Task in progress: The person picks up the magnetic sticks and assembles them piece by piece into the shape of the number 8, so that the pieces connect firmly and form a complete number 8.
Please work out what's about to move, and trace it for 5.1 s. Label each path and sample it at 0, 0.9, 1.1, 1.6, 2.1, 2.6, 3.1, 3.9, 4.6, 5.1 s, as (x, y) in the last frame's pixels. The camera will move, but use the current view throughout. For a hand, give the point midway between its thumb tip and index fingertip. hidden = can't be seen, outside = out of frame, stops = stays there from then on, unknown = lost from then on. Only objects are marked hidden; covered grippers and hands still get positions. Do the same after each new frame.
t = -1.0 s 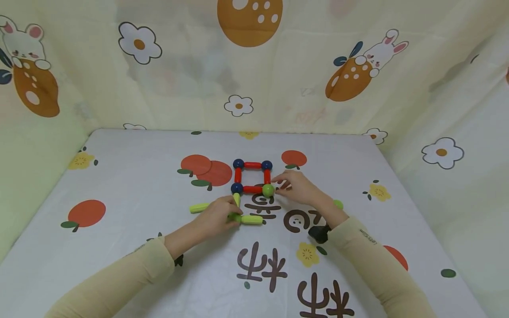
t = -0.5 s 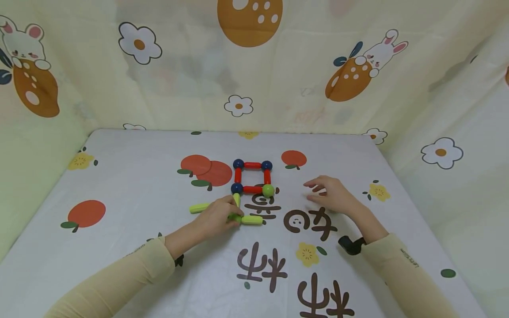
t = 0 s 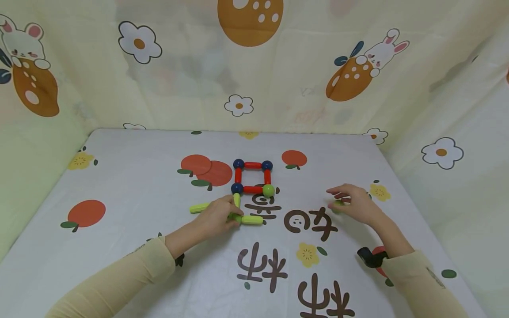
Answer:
green magnetic ball: (339, 205) (321, 210) (310, 210) (284, 216) (269, 220) stops
light green magnetic stick: (200, 208) (200, 208) (200, 208) (200, 208) (200, 208) (200, 208) (200, 208) (203, 205) (233, 196) (254, 198)
left hand: (251, 218) (249, 218) (249, 218) (249, 218) (249, 218) (250, 218) (228, 205) (213, 205) (244, 196) (263, 199)
right hand: (334, 198) (327, 208) (318, 209) (292, 214) (277, 217) stops

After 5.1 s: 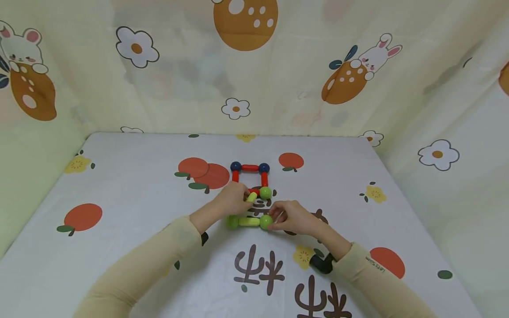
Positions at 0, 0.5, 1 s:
light green magnetic stick: (251, 200) (259, 206) (265, 206)
left hand: (260, 201) (267, 209) (273, 209)

